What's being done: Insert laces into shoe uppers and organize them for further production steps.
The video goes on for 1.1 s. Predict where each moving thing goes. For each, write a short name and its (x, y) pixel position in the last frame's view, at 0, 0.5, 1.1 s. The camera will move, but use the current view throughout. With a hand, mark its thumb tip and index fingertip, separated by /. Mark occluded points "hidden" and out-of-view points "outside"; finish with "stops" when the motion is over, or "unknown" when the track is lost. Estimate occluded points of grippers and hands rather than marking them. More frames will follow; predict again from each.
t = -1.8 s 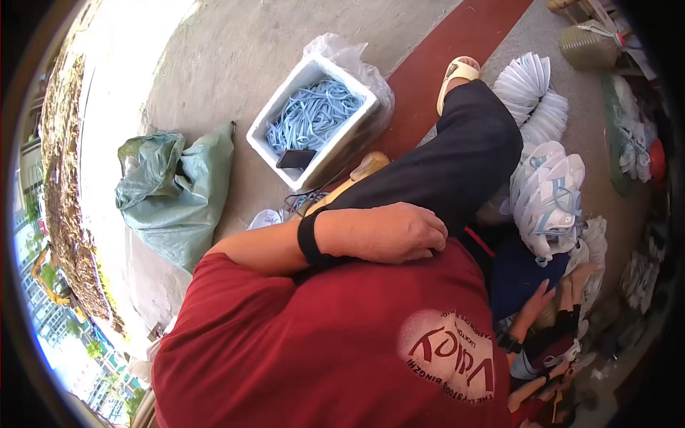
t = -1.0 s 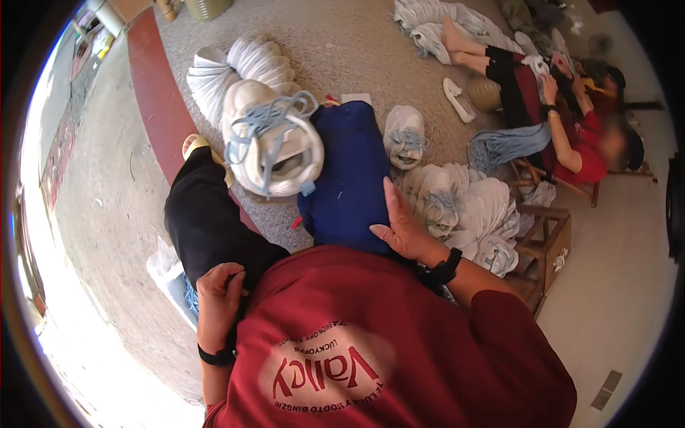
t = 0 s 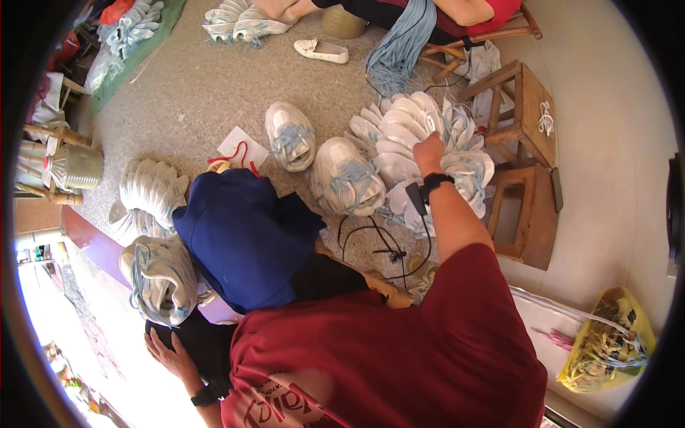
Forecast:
right hand: (419, 143)/(431, 136) (417, 146)/(417, 146) (144, 415)/(144, 401)

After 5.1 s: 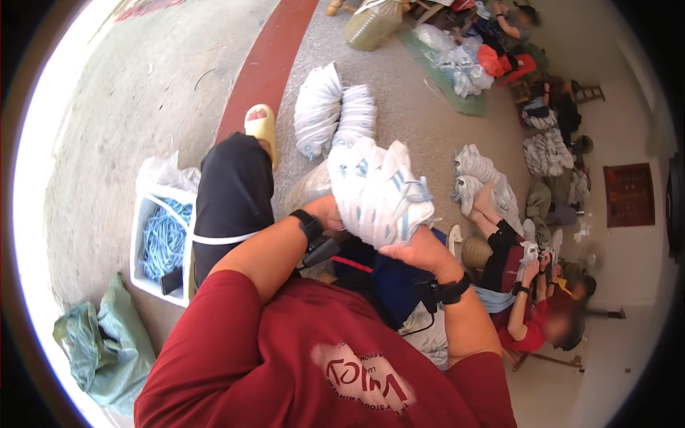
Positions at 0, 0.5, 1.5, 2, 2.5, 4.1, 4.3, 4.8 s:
white flat shoelace: (227, 240) (225, 245) (233, 226) (233, 232) (431, 206) hidden hidden hidden
stack of laced white shoe uppers: (380, 195) (368, 193) (373, 175) (382, 184) (390, 196) (372, 181) (380, 182) (403, 145)
stack of laced white shoe uppers: hidden hidden hidden hidden hidden (409, 239) (431, 237) (444, 208)
left hand: (376, 198)/(390, 199) (362, 201)/(377, 201) (396, 233)/(405, 202) (388, 219)/(398, 193) (402, 204)/(403, 201) (376, 181)/(366, 178) (379, 178)/(378, 177) (385, 202)/(396, 200)
right hand: (387, 247)/(389, 210) (378, 252)/(373, 221) (353, 214)/(346, 201) (387, 205)/(388, 205) (467, 212)/(457, 218) (390, 241)/(395, 239) (438, 233)/(430, 230) (409, 256)/(419, 221)

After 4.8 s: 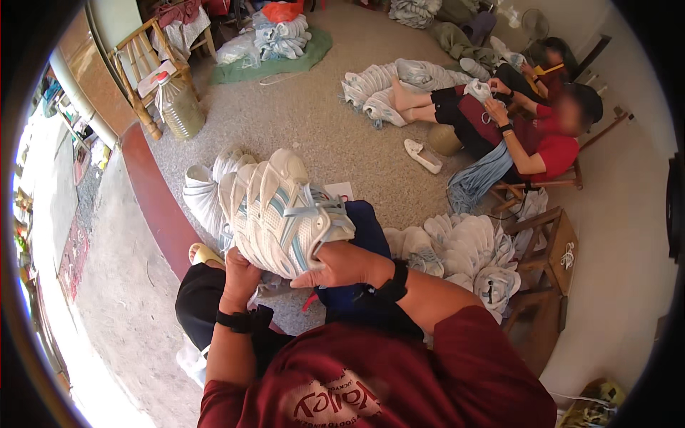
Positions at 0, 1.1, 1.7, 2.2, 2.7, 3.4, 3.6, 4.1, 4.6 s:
stack of laced white shoe uppers: (230, 203) (233, 243) (229, 254) (237, 254) (233, 246) (243, 239) (233, 252) stops
stack of laced white shoe uppers: (287, 214) (287, 231) (279, 230) (287, 227) (287, 230) (307, 226) (289, 241) stops
left hand: (266, 251)/(270, 240) (288, 267)/(280, 246) (291, 265)/(288, 254) (301, 267)/(302, 247) (297, 268)/(292, 254) (301, 270)/(306, 249) (298, 272)/(285, 226) (299, 275)/(286, 231) (296, 263)/(284, 228)
right hand: (298, 286)/(285, 245) (319, 284)/(292, 252) (326, 285)/(294, 249) (328, 274)/(296, 234) (326, 283)/(296, 245) (330, 275)/(312, 248) (320, 293)/(302, 261) (310, 299)/(295, 270) (317, 302)/(302, 270)

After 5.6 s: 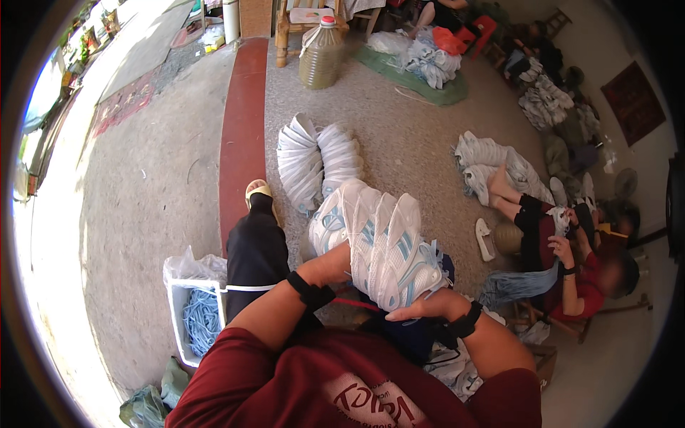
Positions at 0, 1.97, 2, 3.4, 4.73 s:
white flat shoelace: (252, 288) (401, 278) (409, 276) hidden (244, 305)
stack of laced white shoe uppers: (330, 225) (337, 290) (348, 297) (383, 261) (333, 243)
stack of laced white shoe uppers: (393, 251) (357, 242) (363, 246) (377, 233) (353, 214)
small stack of laced white shoe uppers: hidden hidden hidden (477, 379) (419, 255)
left hand: (380, 277)/(394, 244) (407, 267)/(425, 248) (407, 265)/(425, 247) (361, 229)/(349, 232) (397, 279)/(411, 267)
right hand: (390, 321)/(383, 281) (414, 269)/(408, 270) (426, 268)/(419, 272) (453, 376)/(464, 376) (429, 308)/(421, 268)

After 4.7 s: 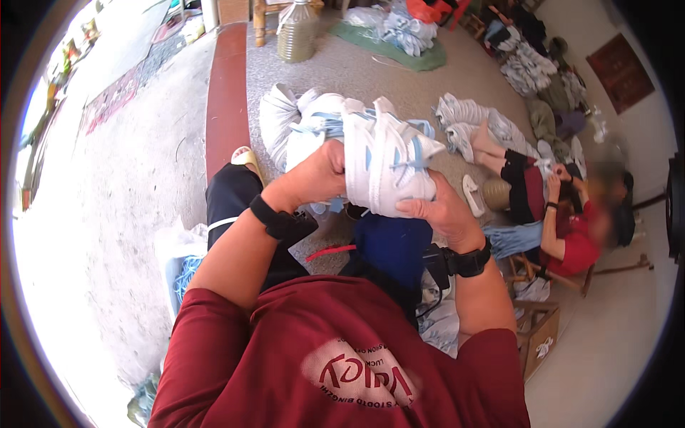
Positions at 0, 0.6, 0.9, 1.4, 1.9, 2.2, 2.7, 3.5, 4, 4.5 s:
white flat shoelace: (223, 223) (224, 223) (222, 224) (207, 229) (411, 113) (391, 115) (360, 110) (398, 137) (360, 146) (378, 138)
stack of laced white shoe uppers: (305, 155) (276, 187) (290, 189) (318, 192) (356, 197) (342, 194) (350, 188) (403, 199) (397, 190) (408, 186)
stack of laced white shoe uppers: (321, 126) hidden hidden hidden hidden hidden hidden (388, 184) (384, 172) (397, 168)
small stack of laced white shoe uppers: (387, 158) (348, 141) (337, 137) (336, 110) (358, 162) (345, 155) (359, 152) (376, 160) (375, 140) (388, 139)
left hand: (370, 188)/(382, 175) (324, 132)/(325, 121) (281, 134)/(279, 125) (439, 132)/(441, 140) (392, 103)/(414, 78) (407, 135)/(417, 111) (406, 95)/(387, 115) (381, 129)/(372, 139) (366, 120)/(338, 127) (379, 123)/(356, 134)
right hand: (403, 206)/(392, 174) (369, 223)/(355, 185) (351, 200)/(347, 178) (376, 176)/(367, 156) (430, 106)/(440, 115) (406, 130)/(409, 146) (279, 237)/(278, 229) (477, 263)/(476, 264) (412, 302)/(419, 286) (420, 288)/(425, 283)

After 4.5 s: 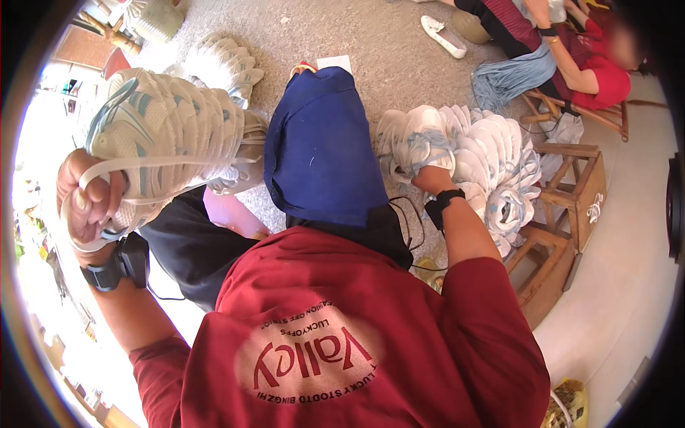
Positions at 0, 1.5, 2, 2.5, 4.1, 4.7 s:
white flat shoelace: (112, 165) (214, 225) (200, 235) (189, 208) (218, 160) (243, 172)
stack of laced white shoe uppers: (219, 137) hidden hidden hidden (190, 76) (188, 76)
stack of laced white shoe uppers: (180, 139) (119, 181) (104, 190) (95, 195) (163, 90) (160, 91)
small stack of laced white shoe uppers: (131, 139) (120, 143) (108, 154) (97, 155) (125, 126) (118, 131)
stack of laced white shoe uppers: (425, 144) (244, 109) (234, 110) (239, 105) (238, 156) (228, 172)
left hand: (76, 193)/(93, 196) (233, 200)/(250, 156) (215, 191)/(233, 171) (193, 200)/(225, 187) (138, 233)/(147, 241) (136, 228)/(139, 270)
right hand: (415, 176)/(421, 166) (301, 250)/(264, 172) (292, 241)/(260, 169) (258, 190)/(250, 167) (398, 193)/(400, 183) (381, 181)/(386, 175)

